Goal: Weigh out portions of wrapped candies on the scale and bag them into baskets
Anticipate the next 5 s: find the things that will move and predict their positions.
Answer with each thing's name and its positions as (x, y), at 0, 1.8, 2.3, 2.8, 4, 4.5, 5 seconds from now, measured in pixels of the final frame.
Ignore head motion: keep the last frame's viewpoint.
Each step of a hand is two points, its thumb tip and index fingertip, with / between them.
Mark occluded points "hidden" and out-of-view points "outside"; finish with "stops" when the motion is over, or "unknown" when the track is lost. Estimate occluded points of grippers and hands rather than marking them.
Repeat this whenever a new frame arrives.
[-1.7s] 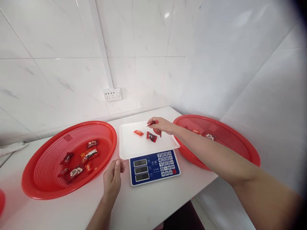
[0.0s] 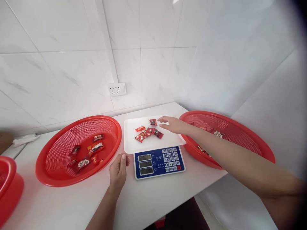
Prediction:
few red wrapped candies: hidden hidden hidden (209, 136) (162, 123) (160, 122) (155, 113)

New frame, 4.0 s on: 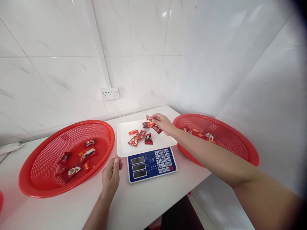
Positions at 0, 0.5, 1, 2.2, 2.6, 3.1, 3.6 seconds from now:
few red wrapped candies: (154, 125) (152, 124) (147, 117) (149, 119) (161, 117) (190, 122) (201, 134)
right hand: (151, 120)/(151, 119) (150, 118)/(149, 116) (149, 119)/(146, 117) (150, 121)/(149, 120) (163, 119)/(162, 118) (192, 123)/(191, 124) (202, 134)/(199, 133)

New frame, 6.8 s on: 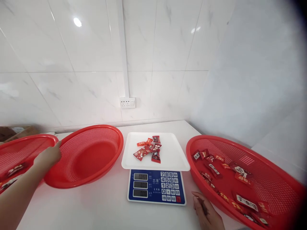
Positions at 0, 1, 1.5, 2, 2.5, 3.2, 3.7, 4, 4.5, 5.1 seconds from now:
handful of red wrapped candies: (149, 149) (149, 149) (149, 149) (149, 149) (149, 149) (149, 149) (149, 149) (152, 153) (145, 144) hidden
large red wrapped candy: (140, 154) (142, 156) (155, 185) (133, 166) (81, 158) stops
orange wrapped candies: (144, 143) (144, 143) (144, 143) (144, 143) (146, 143) (147, 141) (122, 148) (105, 153) stops
right hand: (195, 198)/(192, 195) (183, 197)/(180, 188) (159, 181)/(164, 192) (162, 181)/(162, 191) (163, 181)/(162, 186) (170, 187)/(169, 194) (167, 170)/(164, 170) (152, 154)/(152, 146) (144, 141)/(141, 141) (148, 152)/(145, 151)

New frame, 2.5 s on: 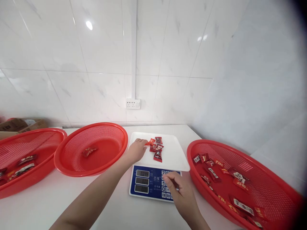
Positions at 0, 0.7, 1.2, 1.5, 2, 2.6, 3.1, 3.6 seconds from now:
handful of red wrapped candies: (156, 148) (156, 148) (156, 148) (155, 151) (150, 142) hidden hidden hidden
orange wrapped candies: (149, 142) (150, 141) (125, 146) (110, 149) stops
pair of dark red wrapped candies: hidden hidden hidden hidden (150, 150) (150, 149) (147, 145) (155, 140)
left hand: (144, 146)/(147, 143) (146, 146)/(150, 148) (117, 141)/(121, 139) (127, 161)/(132, 159) (123, 169)/(127, 168) (122, 171)/(127, 170) (123, 170)/(126, 169) (125, 171)/(127, 169)
right hand: (165, 176)/(163, 181) (171, 182)/(169, 189) (168, 167)/(165, 168) (155, 153)/(155, 146) (148, 140)/(145, 140) (151, 151)/(148, 150) (145, 149)/(143, 146) (153, 141)/(153, 138)

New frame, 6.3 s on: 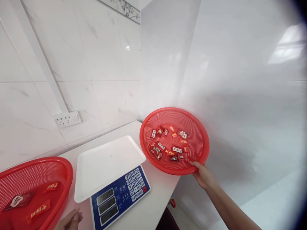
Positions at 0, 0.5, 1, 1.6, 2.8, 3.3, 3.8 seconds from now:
red plastic basket: (174, 141) (173, 145) (170, 150) stops
handful of red and orange candies: hidden hidden (164, 161) hidden (127, 146) (115, 164) (115, 164)
right hand: (189, 163)/(191, 159) (186, 160)/(188, 154) (174, 156)/(173, 146) unknown

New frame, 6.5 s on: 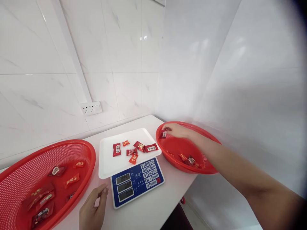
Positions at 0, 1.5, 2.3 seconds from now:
small red and white candy: (165, 134) (129, 143) (129, 143)
left hand: (106, 191)/(106, 187) (104, 192)/(106, 188) (99, 187)/(94, 174)
right hand: (164, 133)/(162, 133) (175, 154)/(171, 146) (157, 164)/(162, 145)

